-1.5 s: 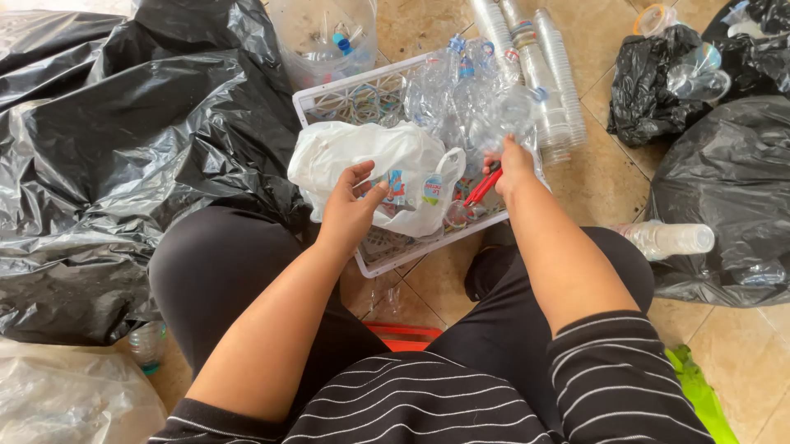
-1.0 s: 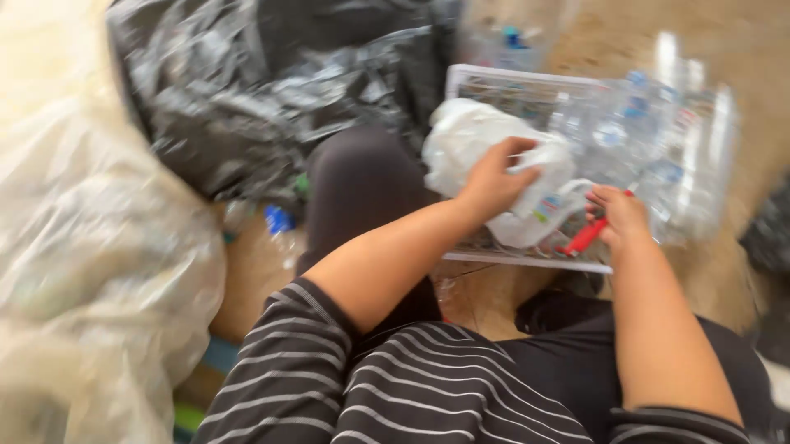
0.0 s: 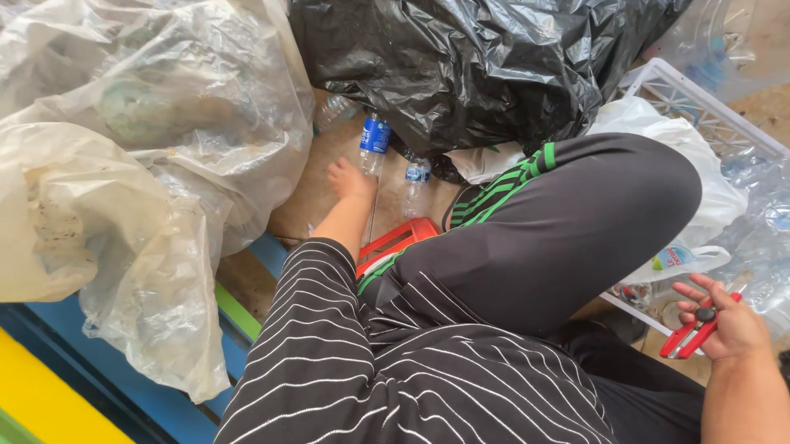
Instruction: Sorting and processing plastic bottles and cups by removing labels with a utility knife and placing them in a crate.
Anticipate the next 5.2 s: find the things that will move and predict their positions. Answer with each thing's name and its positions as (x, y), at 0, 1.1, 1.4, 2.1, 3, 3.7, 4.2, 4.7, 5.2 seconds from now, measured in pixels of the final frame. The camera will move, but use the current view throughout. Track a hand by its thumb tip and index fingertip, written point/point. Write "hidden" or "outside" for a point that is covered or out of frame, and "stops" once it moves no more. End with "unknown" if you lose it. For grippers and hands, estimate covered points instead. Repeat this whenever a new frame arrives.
red utility knife: (701, 326) outside outside outside outside (731, 369) (728, 328) (761, 314) (698, 365)
small clear water bottle: (417, 187) (439, 180) (758, 314) (707, 319) (724, 253) (773, 261) (715, 236) (715, 262) (726, 266)
blue bottle cap: hidden (461, 123) outside outside hidden outside stops
blue and white bottle label: (417, 174) (423, 186) (737, 300) (718, 315) (706, 254) (752, 256) (708, 225) (719, 243) (713, 256)
left hand: (373, 176)/(344, 163) (447, 213)/(429, 164) (688, 346)/outside (710, 347)/(698, 303) (715, 299)/(700, 240) outside/(784, 249) (743, 267)/(698, 221) (766, 302)/(700, 253) (735, 309)/(708, 253)
right hand: (721, 280)/(696, 273) outside outside outside outside outside (746, 324)/(764, 289) (757, 320)/(776, 284) (775, 322)/(780, 290)

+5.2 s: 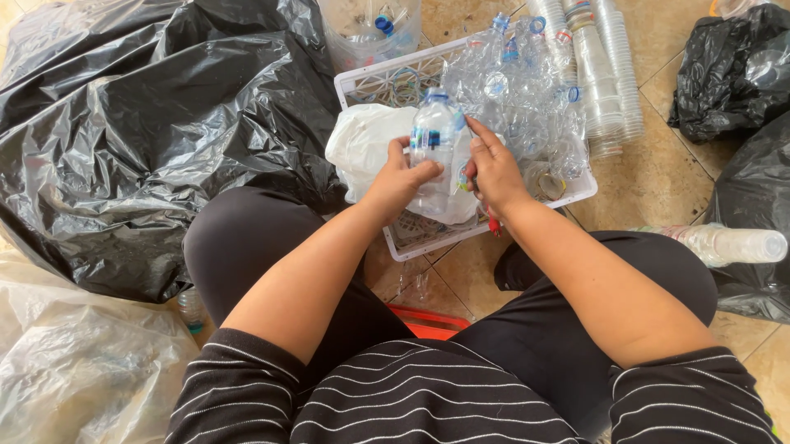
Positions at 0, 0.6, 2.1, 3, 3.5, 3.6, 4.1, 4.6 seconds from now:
red utility knife: (486, 207) (487, 224) (452, 164) (456, 172) (452, 172) (453, 174) (492, 188) (475, 195)
small clear water bottle: (432, 138) (383, 130) (398, 148) (399, 170) (400, 169) (400, 170) (390, 121) (380, 115)
left hand: (439, 164)/(414, 143) (391, 161)/(354, 119) (403, 154)/(393, 143) (411, 171)/(399, 163) (409, 169)/(398, 165) (407, 170)/(395, 167) (396, 145)/(372, 122) (390, 138)/(374, 121)
right hand: (480, 141)/(466, 120) (471, 158)/(465, 144) (440, 168)/(440, 126) (445, 188)/(431, 150) (445, 180)/(428, 149) (447, 186)/(430, 154) (465, 145)/(450, 122) (449, 169)/(436, 154)

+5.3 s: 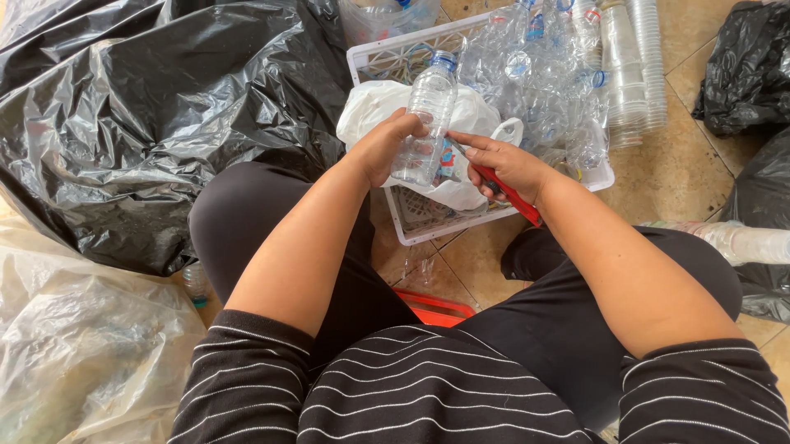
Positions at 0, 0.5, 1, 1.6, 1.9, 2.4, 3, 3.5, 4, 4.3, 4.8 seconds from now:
small clear water bottle: (427, 120) (431, 124) (435, 128) (433, 128) (432, 129) (432, 130) (433, 130) (435, 130) (433, 130) (432, 129) (437, 105)
left hand: (425, 130)/(428, 118) (431, 132)/(427, 117) (431, 129)/(438, 125) (431, 132)/(430, 125) (430, 132)/(430, 125) (431, 135)/(430, 127) (433, 134)/(430, 128) (436, 136)/(433, 128) (436, 135)/(434, 126) (436, 134)/(431, 122) (453, 131)/(429, 104)
right hand: (469, 153)/(453, 134) (476, 154)/(457, 136) (478, 113)/(481, 164) (484, 126)/(459, 141) (483, 125)/(459, 144) (484, 123)/(460, 139) (484, 124)/(459, 140) (484, 123)/(460, 137) (483, 124)/(461, 134) (481, 126)/(461, 138) (454, 161)/(460, 145)

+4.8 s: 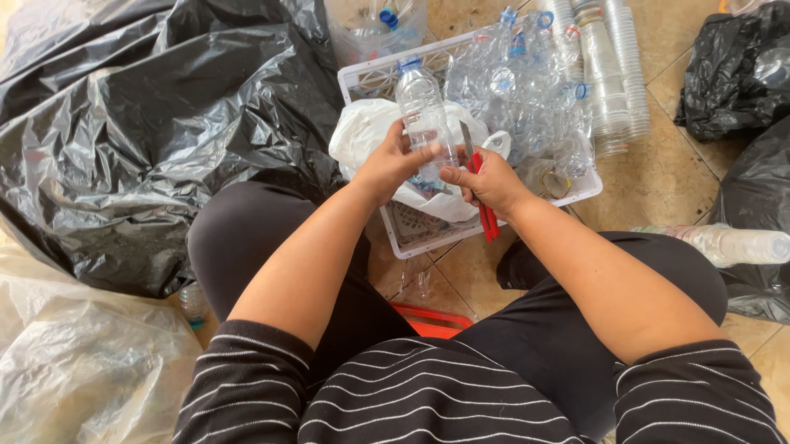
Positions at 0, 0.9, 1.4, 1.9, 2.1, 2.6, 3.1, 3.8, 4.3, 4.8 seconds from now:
red utility knife: (480, 187) (484, 180) (486, 174) (483, 166) (483, 165) (486, 170) (486, 164) stops
small clear water bottle: (425, 121) (441, 109) (431, 99) (433, 92) (433, 96) (437, 120) (445, 132) (442, 145) (441, 160) (446, 173)
left hand: (440, 146)/(418, 120) (447, 150)/(437, 155) (442, 151)/(432, 145) (446, 157)/(435, 144) (444, 150)/(437, 149) (439, 153)/(432, 164) (435, 147)/(435, 152) (444, 150)/(434, 142) (444, 153)/(433, 129) (446, 165)/(441, 150)
right hand: (443, 174)/(449, 158) (447, 156)/(463, 154) (446, 159)/(453, 143) (448, 142)/(457, 143) (452, 136)/(461, 148) (445, 146)/(457, 146) (445, 160)/(462, 157) (451, 154)/(462, 145) (446, 162)/(460, 157) (447, 167)/(461, 158)

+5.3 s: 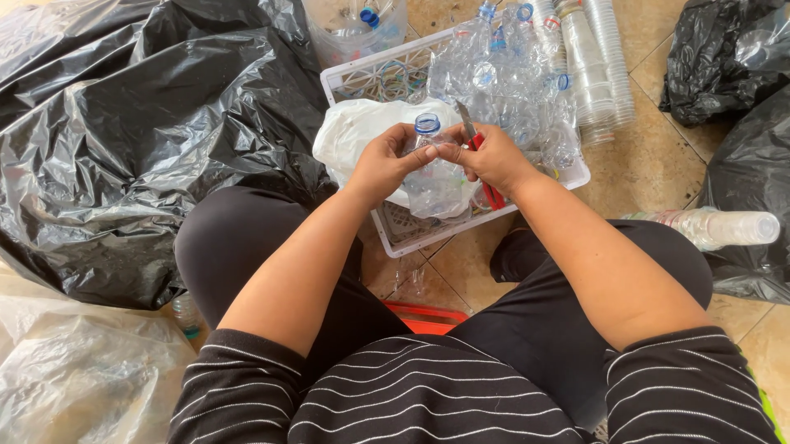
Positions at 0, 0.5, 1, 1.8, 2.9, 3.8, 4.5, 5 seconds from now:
red utility knife: (478, 153) (467, 155) (460, 150) (477, 191) (464, 214) (469, 206) (471, 216) (478, 210)
small clear water bottle: (433, 168) (430, 180) (437, 192) (435, 175) (420, 166) (427, 153) (435, 160) (439, 159)
left hand: (437, 149)/(424, 139) (439, 157)/(427, 154) (429, 163)/(419, 155) (429, 172)/(420, 173) (419, 178)/(410, 175) (409, 171)/(414, 174) (424, 193)/(416, 183) (439, 194)/(423, 181)
right hand: (440, 151)/(445, 143) (435, 157)/(442, 156) (432, 162)/(441, 156) (440, 168)/(451, 176) (433, 185)/(436, 193) (438, 179)/(442, 192) (437, 179)/(444, 181) (449, 185)/(450, 176)

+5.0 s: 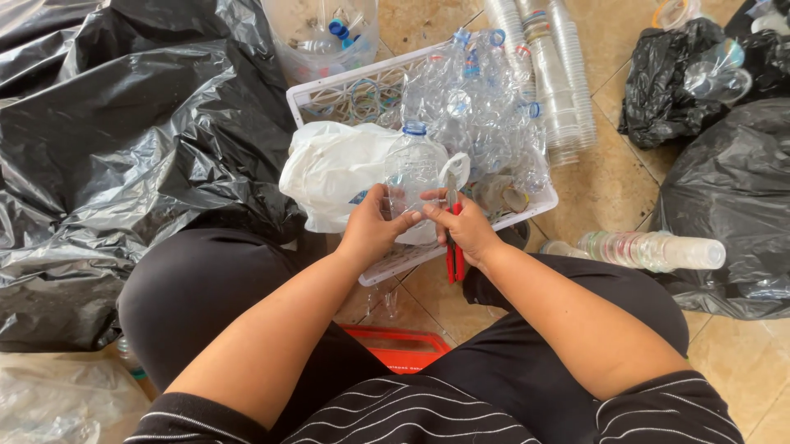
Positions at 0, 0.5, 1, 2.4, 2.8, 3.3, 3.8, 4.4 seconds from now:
red utility knife: (454, 232) (517, 185) (454, 150) (494, 186) (493, 180) (494, 176) (496, 180) (505, 189)
small clear water bottle: (415, 179) (517, 112) (440, 88) hidden hidden hidden hidden hidden
large black garbage bag: (130, 160) (130, 160) (130, 160) (130, 160) (130, 160) (127, 177) (125, 189) (53, 210)
clear bottle with pink label: hidden hidden hidden hidden hidden (186, 248) (186, 248) (166, 223)
left hand: (415, 217)/(398, 201) (414, 206)/(398, 188) (416, 214)/(408, 193) (157, 310)/(150, 303) (192, 320)/(189, 319) unknown
right hand: (426, 206)/(426, 196) (499, 151)/(515, 134) (431, 117)/(449, 110) (470, 166)/(462, 169) (468, 162)/(460, 165) (468, 157)/(461, 158) (473, 161)/(466, 161) (483, 169)/(474, 168)

